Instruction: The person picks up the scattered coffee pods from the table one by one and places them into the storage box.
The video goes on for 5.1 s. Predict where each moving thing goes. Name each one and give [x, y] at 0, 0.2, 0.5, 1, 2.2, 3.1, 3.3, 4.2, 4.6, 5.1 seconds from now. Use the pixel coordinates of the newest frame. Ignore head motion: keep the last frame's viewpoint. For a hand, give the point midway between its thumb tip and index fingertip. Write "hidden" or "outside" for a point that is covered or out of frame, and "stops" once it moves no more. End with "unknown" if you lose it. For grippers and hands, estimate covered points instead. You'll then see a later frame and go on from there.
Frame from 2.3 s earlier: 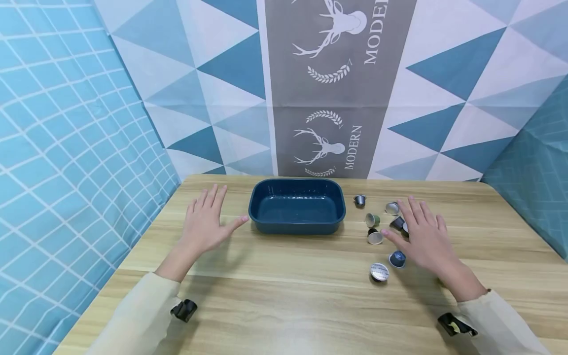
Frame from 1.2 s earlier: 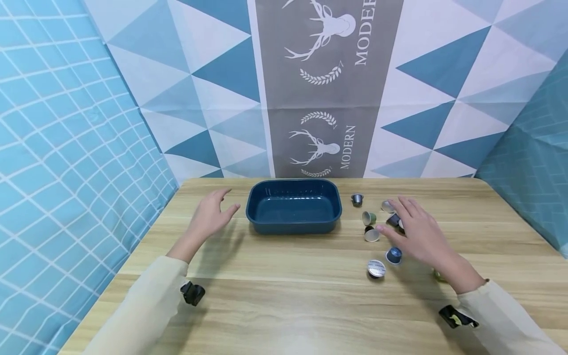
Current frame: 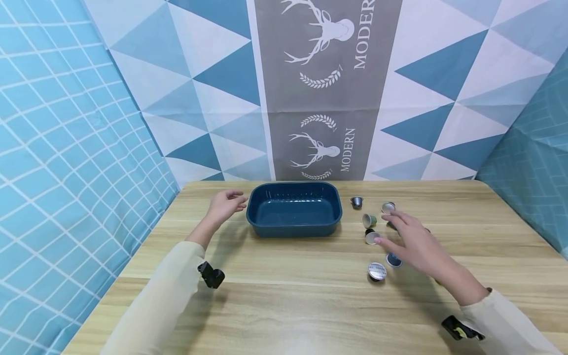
dark teal storage box: [294, 209] [294, 209] [294, 209] [294, 209] [294, 209] [294, 216] [294, 219] [296, 226] [297, 227] [298, 230]
black coffee pod with silver foil lid: [377, 273] [377, 273] [377, 273] [377, 273] [377, 273] [375, 271] [376, 271] [373, 262] [369, 249] [364, 235]
left hand: [239, 194] [238, 195] [238, 196] [243, 198] [243, 203] [243, 208] [243, 210] [244, 216] stops
right hand: [376, 229] [375, 232] [371, 237] [366, 244] [363, 268] [365, 276] [366, 277] [362, 268] [359, 255] [353, 243]

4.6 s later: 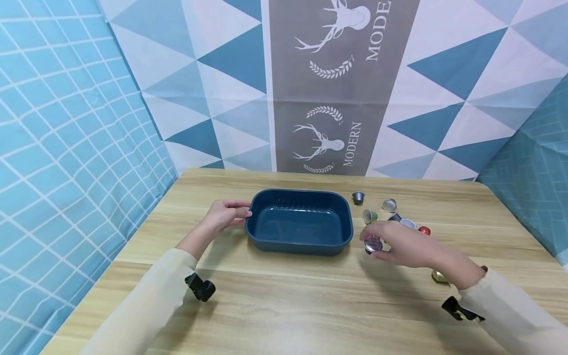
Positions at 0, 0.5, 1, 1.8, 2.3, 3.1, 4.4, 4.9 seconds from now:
black coffee pod with silver foil lid: [373, 246] [369, 232] [362, 223] [348, 211] [334, 204] [318, 201] [293, 199] [284, 200]
right hand: [363, 252] [358, 239] [353, 231] [338, 221] [324, 214] [309, 210] [287, 205] [276, 207]

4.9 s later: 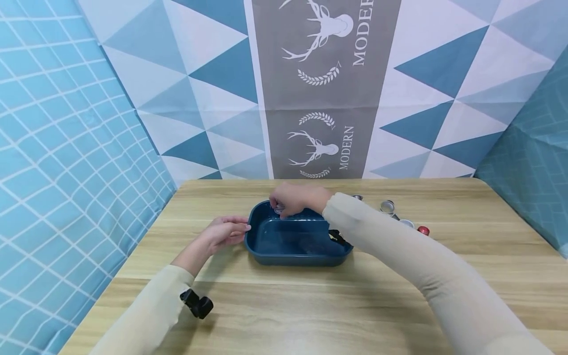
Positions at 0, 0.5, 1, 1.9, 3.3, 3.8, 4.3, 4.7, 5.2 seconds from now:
black coffee pod with silver foil lid: [279, 207] [272, 212] [266, 216] [262, 221] stops
right hand: [272, 214] [266, 219] [262, 222] [259, 227] [260, 222] [264, 225] [274, 223] [278, 220] [283, 221]

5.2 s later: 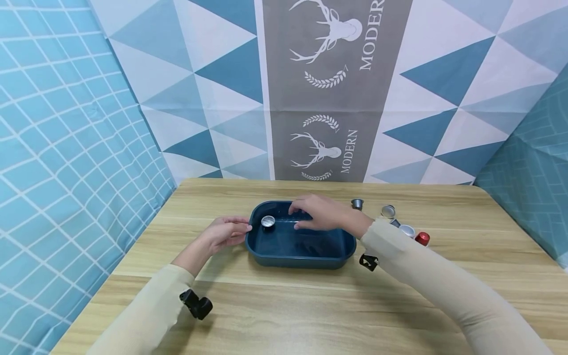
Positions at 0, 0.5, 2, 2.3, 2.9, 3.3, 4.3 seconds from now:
right hand: [286, 223] [294, 224] [327, 231] [335, 229] [355, 230] [364, 236] [380, 259]

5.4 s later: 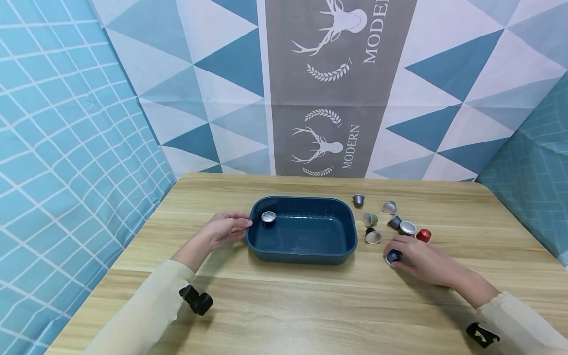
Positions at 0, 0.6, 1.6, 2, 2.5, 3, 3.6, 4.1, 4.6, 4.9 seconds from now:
blue coffee pod: [393, 257] [388, 252] [379, 240] [376, 233] [370, 230] [364, 226] [358, 221] [351, 215] [344, 212] [340, 212]
right hand: [385, 263] [381, 259] [372, 246] [369, 239] [363, 236] [357, 231] [351, 226] [343, 221] [336, 218] [332, 218]

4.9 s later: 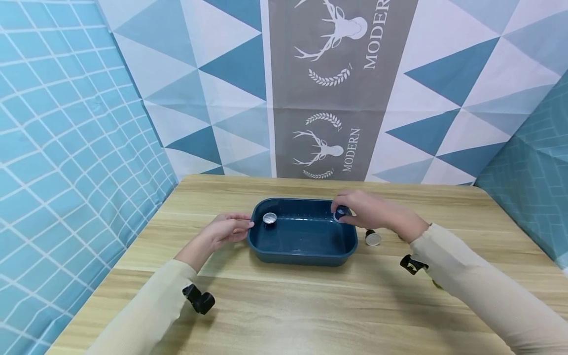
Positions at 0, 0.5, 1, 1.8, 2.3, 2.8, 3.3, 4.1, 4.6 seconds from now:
blue coffee pod: [341, 213] [334, 213] [326, 210] [311, 209] [298, 212] [291, 213] [287, 214] [280, 218] [278, 218]
right hand: [333, 219] [325, 219] [317, 216] [302, 214] [290, 217] [283, 219] [279, 220] [276, 220] [273, 223]

